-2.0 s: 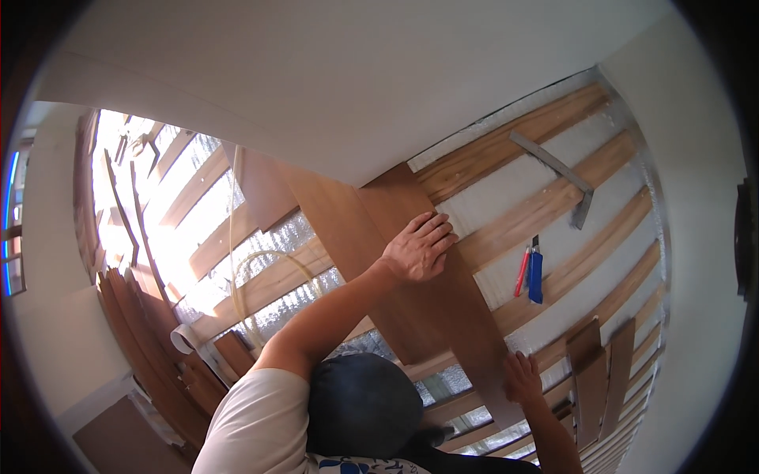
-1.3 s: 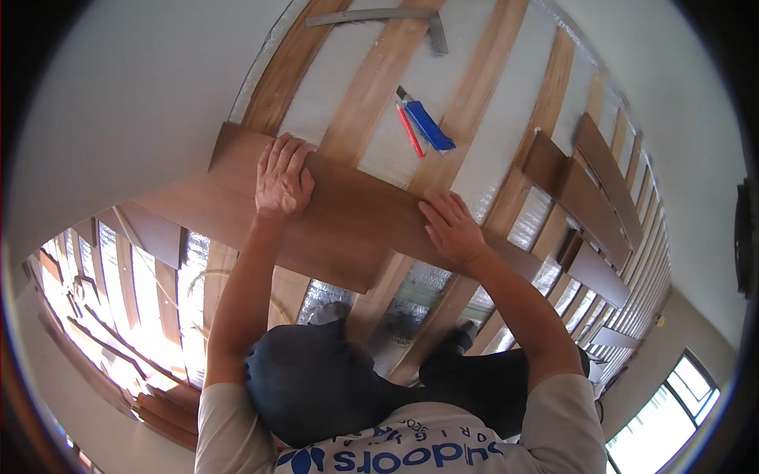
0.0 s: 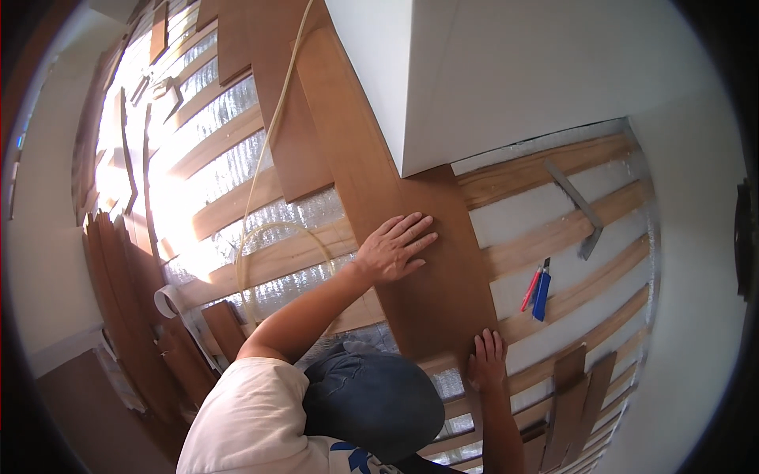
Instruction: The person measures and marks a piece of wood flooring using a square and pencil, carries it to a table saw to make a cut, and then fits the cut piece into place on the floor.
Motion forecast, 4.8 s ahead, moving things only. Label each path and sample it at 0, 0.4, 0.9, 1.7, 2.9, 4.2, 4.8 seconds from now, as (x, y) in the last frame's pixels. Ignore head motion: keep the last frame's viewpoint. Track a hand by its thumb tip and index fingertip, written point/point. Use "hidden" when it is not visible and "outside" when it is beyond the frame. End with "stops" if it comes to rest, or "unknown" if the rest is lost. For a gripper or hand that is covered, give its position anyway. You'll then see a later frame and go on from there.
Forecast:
blue utility knife: (542, 293) (542, 293) (542, 293) (542, 293) (542, 289) (394, 186) (393, 179)
left hand: (424, 264)/(438, 234) (419, 259)/(433, 234) (414, 259)/(432, 237) (414, 256)/(431, 236) (408, 244)/(428, 229) (416, 252)/(422, 236) (415, 252)/(417, 242)
right hand: (473, 355)/(479, 336) (473, 305)/(485, 281) (461, 293)/(465, 271) (463, 291)/(467, 268) (539, 294)/(556, 281) (405, 202)/(409, 173) (407, 194)/(408, 171)

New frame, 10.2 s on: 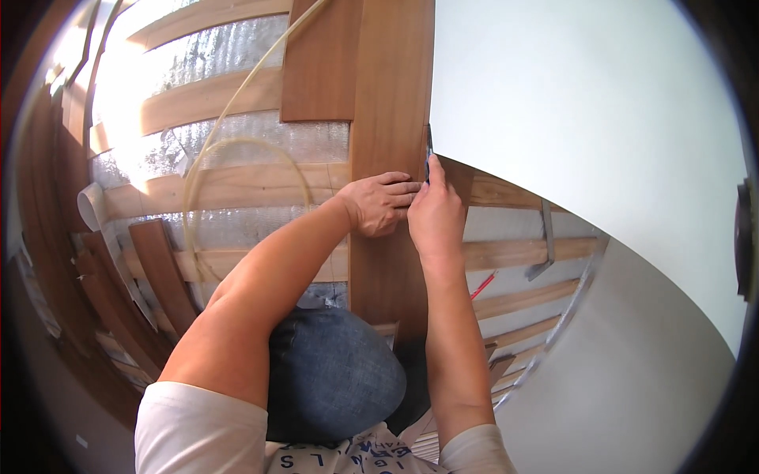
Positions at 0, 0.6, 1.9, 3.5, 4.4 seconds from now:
blue utility knife: (428, 165) (432, 165) (436, 167) (438, 180) (430, 163)
right hand: (426, 186)/(435, 159) (431, 187)/(439, 162) (436, 186)/(442, 160) (437, 198)/(444, 171) (430, 180)/(438, 155)

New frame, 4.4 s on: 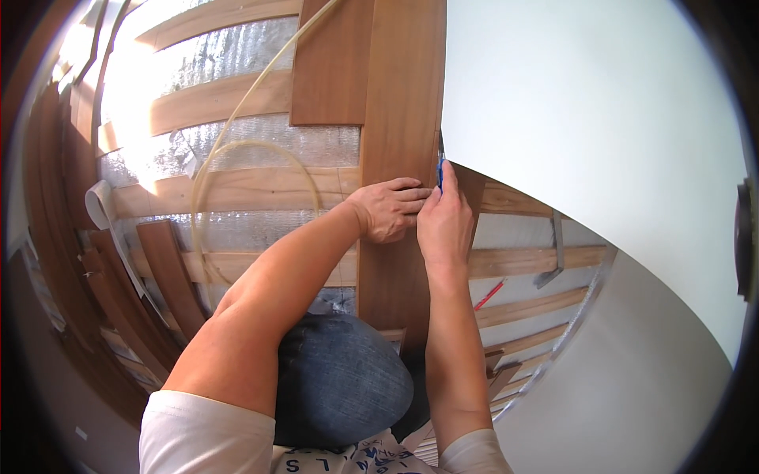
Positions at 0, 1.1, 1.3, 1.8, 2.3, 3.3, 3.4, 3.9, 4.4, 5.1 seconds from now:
blue utility knife: (440, 171) (439, 173) (441, 174) (440, 178) (447, 204) (439, 173) (439, 173) (462, 240) (487, 265) (486, 277)
left hand: (408, 230)/(418, 215) (407, 229)/(418, 215) (408, 229)/(423, 216) (409, 229)/(425, 216) (404, 227)/(431, 215) (405, 229)/(420, 216) (404, 229)/(421, 216) (403, 225)/(431, 216) (398, 220)/(429, 214) (395, 213)/(425, 204)
right hand: (440, 187)/(448, 162) (439, 187)/(445, 164) (440, 188)/(446, 164) (440, 193)/(445, 168) (448, 217)/(454, 188) (440, 186)/(445, 162) (440, 186)/(445, 163) (460, 252)/(483, 225) (474, 266)/(493, 258) (441, 246)/(451, 233)

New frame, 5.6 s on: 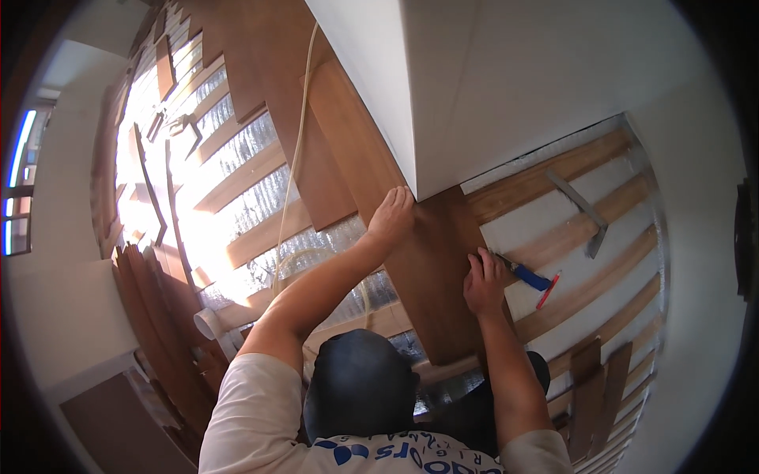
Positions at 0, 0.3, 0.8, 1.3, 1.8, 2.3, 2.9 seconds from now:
left hand: (410, 218)/(411, 199) (436, 280)/(445, 257) (467, 251)/(483, 229) (456, 243)/(479, 226) (455, 237)/(476, 221) (451, 234)/(470, 218) (451, 231)/(474, 217)
right hand: (476, 271)/(475, 256) (480, 271)/(479, 256) (474, 272)/(477, 257) (480, 280)/(487, 272) (529, 355)/(541, 354) (523, 341)/(537, 341) (524, 364)/(544, 367)

